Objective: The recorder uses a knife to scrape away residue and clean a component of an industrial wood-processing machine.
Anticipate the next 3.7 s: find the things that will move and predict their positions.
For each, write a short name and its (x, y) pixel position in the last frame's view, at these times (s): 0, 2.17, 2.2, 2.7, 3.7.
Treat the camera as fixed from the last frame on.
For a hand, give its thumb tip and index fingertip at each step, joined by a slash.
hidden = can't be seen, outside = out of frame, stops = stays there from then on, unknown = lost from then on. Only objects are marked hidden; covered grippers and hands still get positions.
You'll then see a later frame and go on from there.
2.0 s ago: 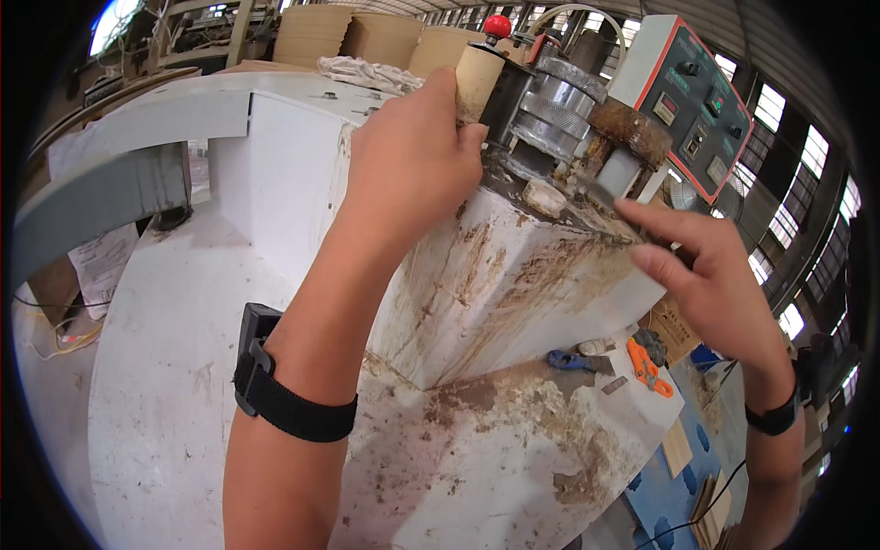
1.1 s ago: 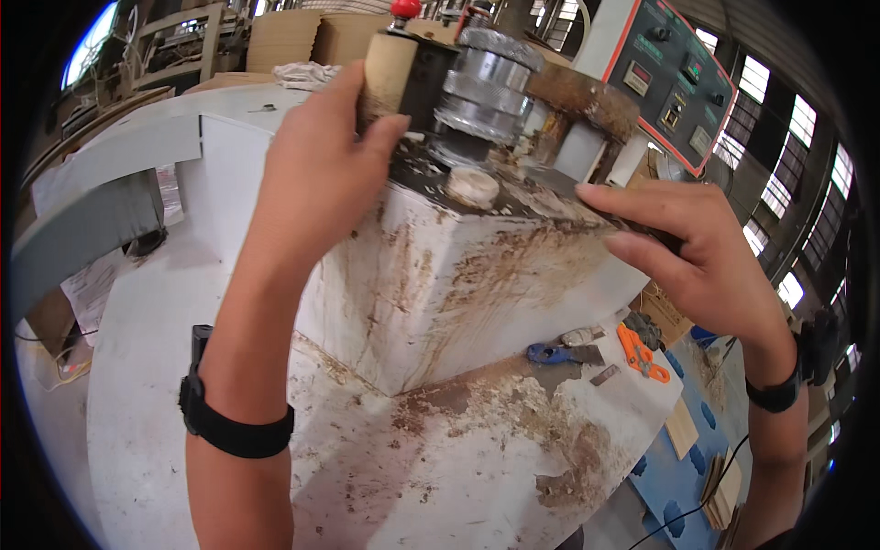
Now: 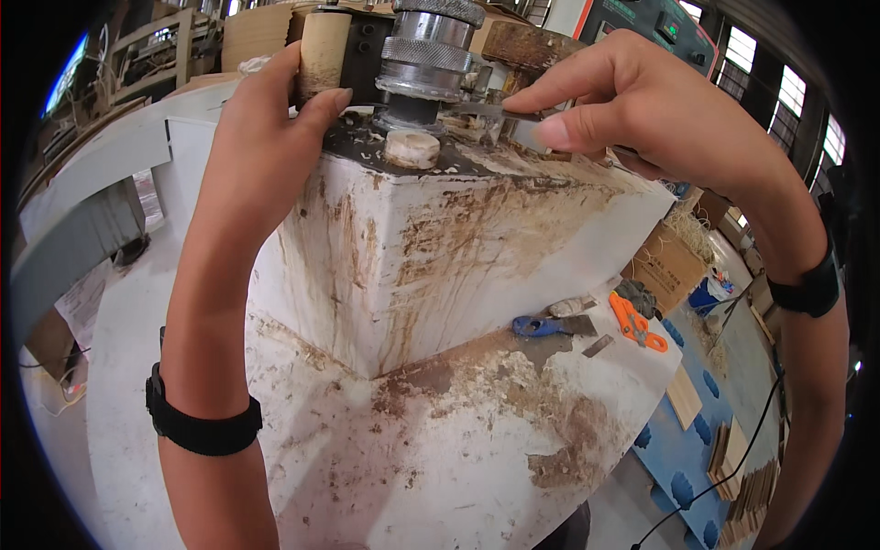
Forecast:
flat steel knife: (520, 114) (548, 87) (552, 96) (527, 197) (598, 319)
left hand: (340, 90)/(330, 62) (329, 93)/(320, 62) (327, 92)/(319, 61) (343, 99)/(303, 13) outside
right hand: (548, 137)/(521, 119) (574, 107)/(554, 86) (569, 121)/(558, 94) (565, 254)/(540, 218) (607, 350)/(599, 319)

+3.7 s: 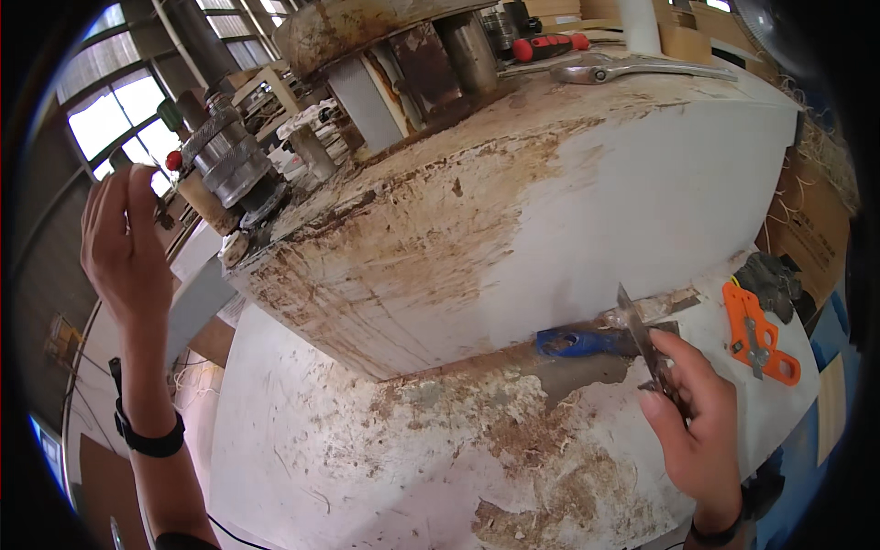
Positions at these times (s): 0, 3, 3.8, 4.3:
flat steel knife: (646, 346) hidden (289, 202) (296, 197)
left hand: (144, 178)/(142, 183) (225, 171)/(240, 169) (261, 181)/(242, 157) (259, 182)/(241, 156)

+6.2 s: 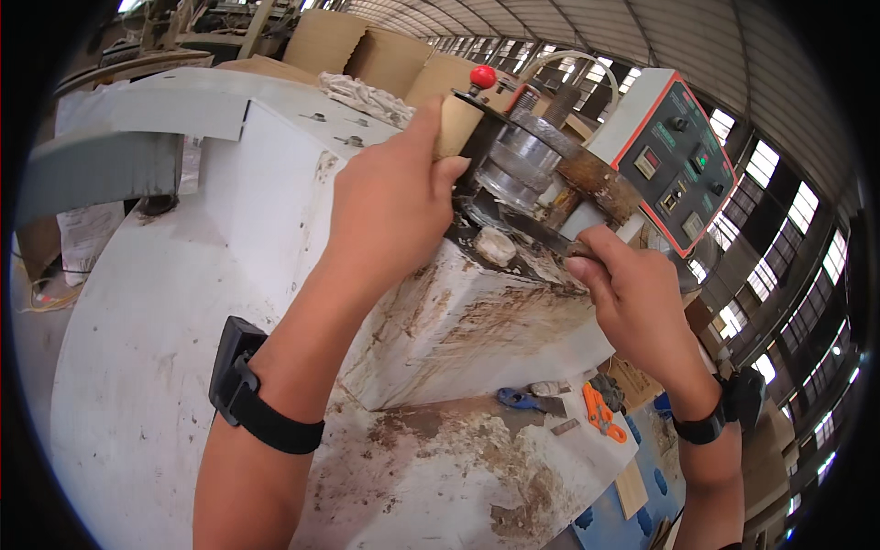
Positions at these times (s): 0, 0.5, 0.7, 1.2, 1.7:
flat steel knife: (553, 241) (564, 250) (571, 268) (586, 313) (534, 434)
left hand: (457, 161)/(439, 102) (452, 162)/(433, 99) (458, 159)/(443, 96) (459, 170)/(441, 105) (493, 439)/(511, 430)
right hand: (577, 263)/(594, 262) (587, 272)/(602, 279) (742, 177)/(740, 158) (601, 340)/(613, 335) (553, 439)/(549, 422)

